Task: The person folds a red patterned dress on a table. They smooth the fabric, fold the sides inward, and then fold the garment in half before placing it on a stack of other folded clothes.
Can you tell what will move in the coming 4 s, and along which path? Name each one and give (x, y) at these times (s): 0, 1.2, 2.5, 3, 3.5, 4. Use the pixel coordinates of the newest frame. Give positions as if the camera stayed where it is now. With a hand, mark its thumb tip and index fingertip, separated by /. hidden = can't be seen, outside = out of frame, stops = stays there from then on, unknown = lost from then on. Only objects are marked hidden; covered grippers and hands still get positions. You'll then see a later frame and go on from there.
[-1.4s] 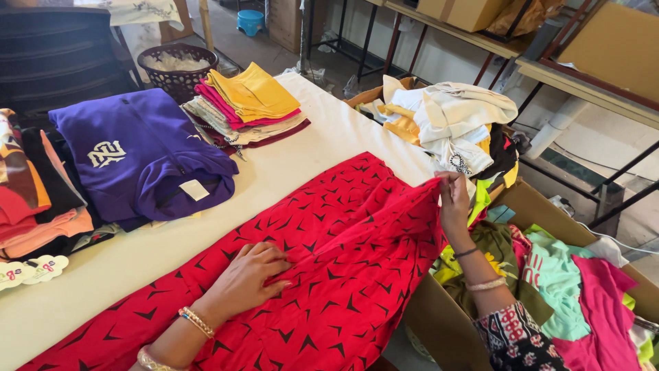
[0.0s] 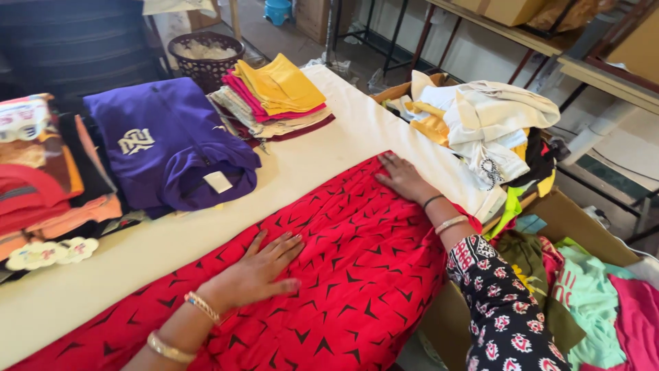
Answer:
red dress with black pattern: (293, 304) (243, 318) (236, 302) (244, 299) (251, 286) (261, 281)
left hand: (297, 287)/(300, 243) (45, 331)/outside (111, 282)/(91, 272) (242, 263)/(236, 223) stops
right hand: (378, 180)/(378, 156) (349, 169)/(344, 155) (296, 194)/(286, 171) (307, 189)/(305, 168) (352, 150)/(365, 130) (419, 252)/(416, 233)

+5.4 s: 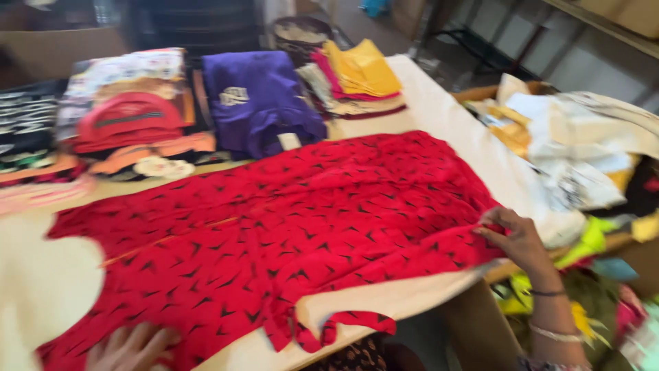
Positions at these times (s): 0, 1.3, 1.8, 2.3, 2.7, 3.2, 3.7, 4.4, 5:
red dress with black pattern: (288, 222) (303, 220) (303, 222) (303, 224) (303, 225) (298, 226) (295, 233) (296, 231) (298, 227)
left hand: (163, 355)/(163, 337) (336, 282)/(356, 258) (339, 292)/(363, 271) (336, 296)/(360, 273) outside/(224, 308) outside/(116, 352) (126, 343)/(125, 328) (228, 292)/(243, 279) (232, 274)/(240, 273)

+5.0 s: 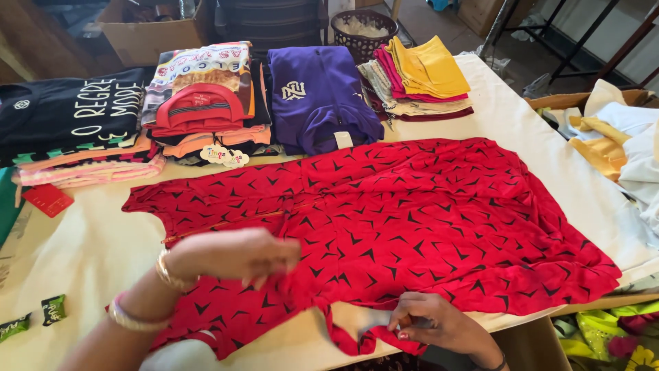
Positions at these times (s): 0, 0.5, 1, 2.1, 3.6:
left hand: (275, 271)/(283, 271) (306, 306)/(339, 282) (304, 279)/(306, 271) (402, 196)/(398, 188) (222, 349)/(222, 325)
right hand: (402, 337)/(397, 328) (401, 338)/(394, 329) (402, 337)/(395, 328) (404, 341)/(397, 332) (459, 300)/(460, 272)

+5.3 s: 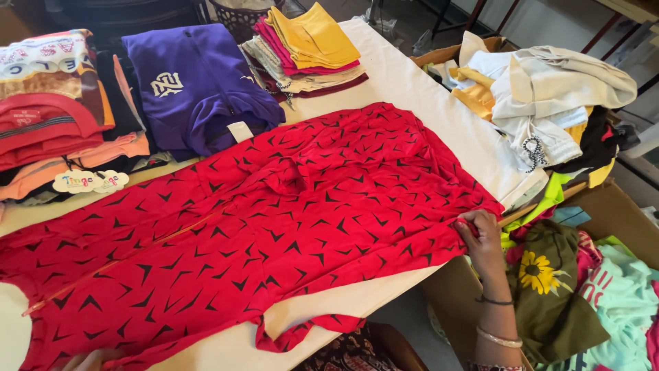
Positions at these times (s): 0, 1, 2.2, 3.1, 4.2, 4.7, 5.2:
red dress with black pattern: (270, 232) (267, 213) (265, 211) (271, 214) (262, 202) (273, 201) (272, 204)
left hand: outside/(104, 355) (85, 300)/(88, 294) outside (296, 250)/(280, 235) (278, 221)/(283, 211) (289, 235)/(287, 205) (286, 234)/(287, 208)
right hand: (456, 223)/(462, 220) (409, 153)/(414, 149) (410, 156)/(413, 153) (410, 166)/(411, 149) (408, 139)/(411, 121) (429, 192)/(440, 161) (464, 175)/(453, 172)

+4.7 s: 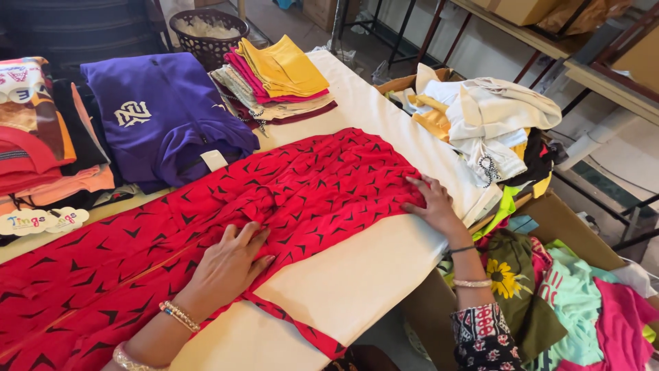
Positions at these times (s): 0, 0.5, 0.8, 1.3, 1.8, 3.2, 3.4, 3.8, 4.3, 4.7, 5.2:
red dress with black pattern: (252, 227) (251, 229) (244, 229) (240, 225) (241, 220) (247, 221) (249, 218) (247, 219) (242, 229) (233, 237) (228, 238)
left hand: (272, 259)/(267, 229) (268, 259)/(267, 233) (263, 254)/(248, 228) (243, 247)/(235, 243) (238, 231)/(229, 229) (258, 270)/(265, 246) (274, 274)/(268, 249) (281, 286)/(279, 242) (226, 250)/(238, 243) outside outside
right hand: (402, 207)/(409, 178) (431, 189)/(421, 187) (371, 159)/(362, 145) (368, 137)/(367, 129) (345, 107)/(343, 102) (399, 157)/(405, 148) (409, 156)/(406, 149) (326, 147)/(315, 136) (323, 149)/(319, 141) (294, 154)/(291, 147) (225, 265)/(200, 246)

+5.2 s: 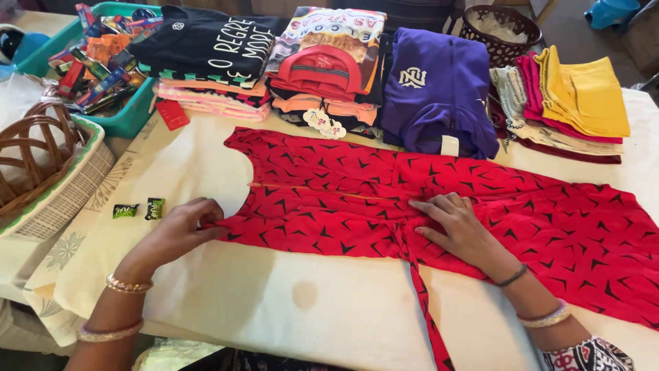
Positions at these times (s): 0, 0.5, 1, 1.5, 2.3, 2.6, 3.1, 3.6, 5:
left hand: (224, 235)/(218, 224) (220, 228)/(228, 202) (219, 221)/(227, 207) (204, 212)/(206, 197) (347, 266)/(363, 260) (399, 256)/(415, 250) (397, 252)/(418, 236) (397, 254)/(424, 228) (395, 256)/(422, 234)
right hand: (418, 231)/(411, 203) (456, 274)/(459, 250) (469, 284)/(481, 277) (428, 276)/(438, 270) (429, 292)/(441, 279) (463, 361)/(475, 349) (550, 187)/(563, 179) (551, 226)/(554, 219) (606, 197)/(593, 180)

